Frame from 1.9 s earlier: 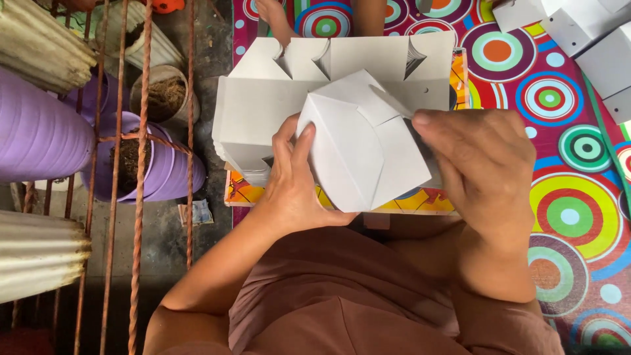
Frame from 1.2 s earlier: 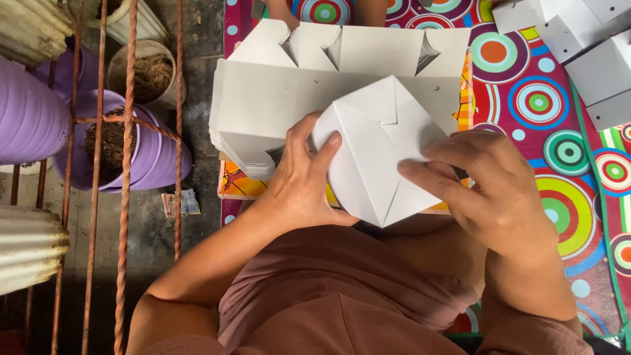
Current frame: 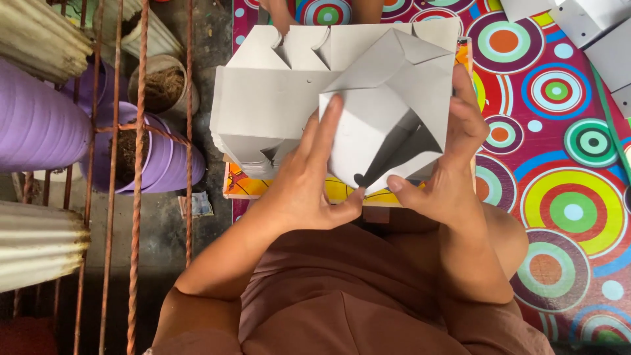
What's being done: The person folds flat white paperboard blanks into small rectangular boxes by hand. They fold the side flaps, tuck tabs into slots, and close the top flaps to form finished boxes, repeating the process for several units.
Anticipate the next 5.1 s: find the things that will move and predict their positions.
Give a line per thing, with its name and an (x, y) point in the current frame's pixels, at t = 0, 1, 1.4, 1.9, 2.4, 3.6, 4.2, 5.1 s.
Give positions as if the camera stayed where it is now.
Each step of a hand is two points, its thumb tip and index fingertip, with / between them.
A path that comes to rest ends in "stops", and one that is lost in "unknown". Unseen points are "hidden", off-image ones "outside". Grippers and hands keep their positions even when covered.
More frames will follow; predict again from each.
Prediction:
white paperboard box: (386, 110) (410, 99) (424, 105) (415, 106) hidden hidden hidden hidden
white paperboard box blank: (311, 99) (311, 99) (311, 99) (311, 99) (311, 99) (307, 97) (288, 112) (305, 92)
left hand: (360, 192)/(336, 100) (380, 187)/(356, 104) (391, 181)/(377, 119) (390, 183)/(357, 114) (343, 193)/(354, 142) (349, 125)/(330, 137) (350, 146)/(332, 156) (308, 135)/(301, 101)
right hand: (390, 176)/(451, 103) (384, 157)/(462, 97) (391, 153)/(470, 104) (403, 154)/(447, 113) (620, 155)/(606, 131) (441, 164)/(442, 163) (409, 158)/(414, 157) (420, 140)/(447, 118)

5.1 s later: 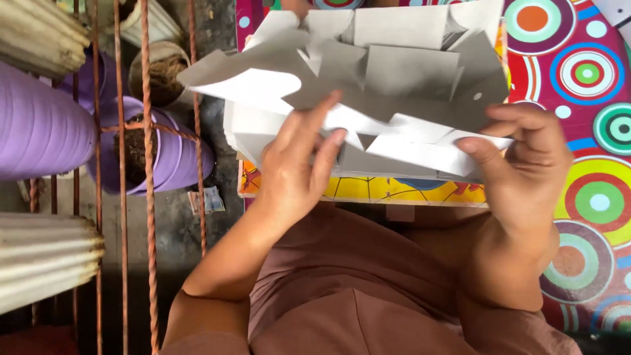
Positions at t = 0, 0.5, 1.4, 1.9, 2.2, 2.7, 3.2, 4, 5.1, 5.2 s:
white paperboard box blank: (360, 99) (480, 93) (493, 115) (482, 130) (488, 142) (493, 127) (399, 112) (350, 97) (342, 97) (344, 99)
left hand: (340, 137)/(334, 99) (409, 152)/(419, 128) (302, 127)/(327, 103) (364, 183)/(373, 146) (339, 170)/(348, 151) (348, 143)/(354, 125) (352, 136)/(360, 120) (372, 147)/(353, 164) (340, 133)/(322, 127) (347, 138)/(333, 127)
right hand: (462, 138)/(496, 113) (448, 150)/(466, 134) (406, 203)/(441, 138) (381, 212)/(387, 176) (470, 169)/(466, 125) (451, 137)/(480, 107) (428, 127)/(448, 111) (402, 153)/(434, 112) (377, 163)/(382, 118) (371, 169)/(378, 121)

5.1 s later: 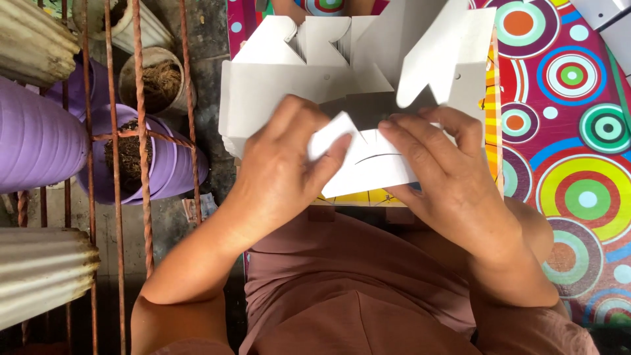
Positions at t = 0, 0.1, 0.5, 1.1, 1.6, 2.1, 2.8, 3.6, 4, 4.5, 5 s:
white paperboard box blank: (385, 110) (386, 111) (390, 112) (404, 114) (448, 100) (480, 105) (407, 121) (424, 196) (426, 203) (458, 170) (449, 140)
left hand: (348, 139)/(329, 133) (355, 144)/(340, 133) (366, 136)/(350, 144) (372, 134)/(396, 92) (353, 141)/(416, 111) (363, 151)/(397, 119) (377, 174)/(402, 138) (381, 242)/(374, 181) (382, 242)/(389, 194) (408, 220)/(386, 155) (409, 214)/(371, 143)
right hand: (381, 168)/(388, 123) (377, 174)/(384, 127) (381, 186)/(391, 139) (382, 195)/(394, 143) (417, 187)/(502, 161) (516, 173)/outside (433, 189)/(525, 171) (527, 191)/(479, 186) (490, 200)/(484, 191) (462, 229)/(526, 145) (446, 213)/(518, 139)

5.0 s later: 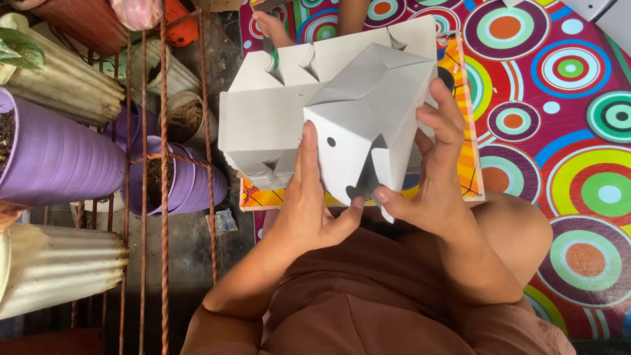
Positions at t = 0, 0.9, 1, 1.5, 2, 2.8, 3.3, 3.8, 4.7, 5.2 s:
left hand: (359, 196)/(305, 132) (323, 183)/(308, 121) (335, 189)/(336, 150) (333, 185)/(338, 155) (334, 168)/(340, 145) (337, 170)/(341, 136) (337, 171)/(341, 137) (339, 173)/(340, 137) (391, 167)/(399, 148) (393, 168)/(401, 140)
right hand: (377, 187)/(419, 115) outside outside (535, 100)/(517, 67) (480, 114)/(472, 92) (388, 158)/(387, 144) (385, 155)/(388, 142) (388, 155)/(391, 142) (452, 137)/(456, 123) (454, 141)/(458, 124)

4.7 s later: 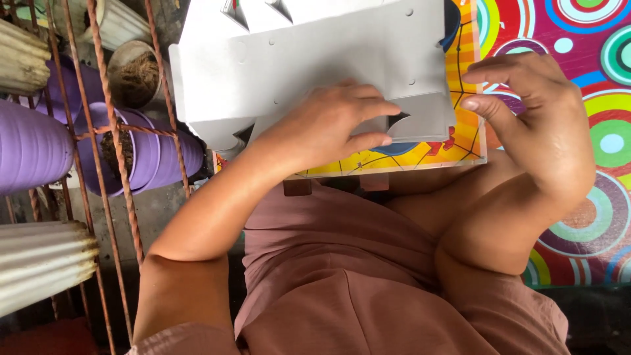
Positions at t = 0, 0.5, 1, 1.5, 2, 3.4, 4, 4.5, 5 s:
white paperboard box blank: (314, 71) (314, 71) (314, 71) (314, 71) (314, 71) (316, 69) (318, 61) (320, 74) (320, 82)
left hand: (389, 139)/(398, 113) (390, 140)/(399, 103) (400, 141)/(405, 108) (393, 138)/(413, 109) (392, 137)/(414, 113) (418, 125)/(416, 115) (416, 90)/(411, 92) (330, 93)/(311, 113) (359, 112)/(364, 129)
right hand: (464, 99)/(469, 79) (466, 104)/(472, 81) (454, 113)/(457, 93) (451, 117)/(458, 92) (452, 119)/(458, 92) (442, 116)/(437, 94) (439, 81)/(443, 86) (436, 86)/(449, 91) (391, 111)/(395, 116)

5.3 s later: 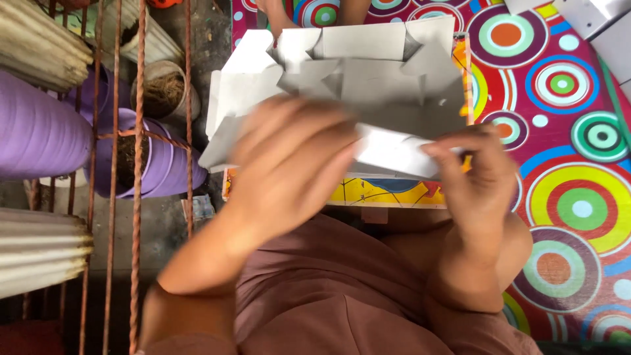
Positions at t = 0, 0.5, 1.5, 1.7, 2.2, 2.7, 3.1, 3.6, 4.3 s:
white paperboard box blank: (350, 113) (347, 97) (378, 92) (382, 87) (346, 133) (406, 170) (417, 167) (444, 124) (421, 122)
left hand: (356, 148)/(354, 135) (347, 142)/(337, 106) (386, 160)/(390, 147) (359, 173)/(358, 159) (327, 155)/(344, 123) (417, 192)/(408, 202) (432, 204)/(414, 211) (423, 167)/(407, 182) (426, 158)/(405, 173)
right hand: (430, 143)/(440, 150) (452, 136)/(468, 144) (411, 156)/(421, 156) (529, 146)/(548, 137) (369, 198)/(391, 149) (470, 217)/(473, 181) (462, 193)/(511, 175) (459, 168)/(474, 158) (412, 226)/(438, 161)

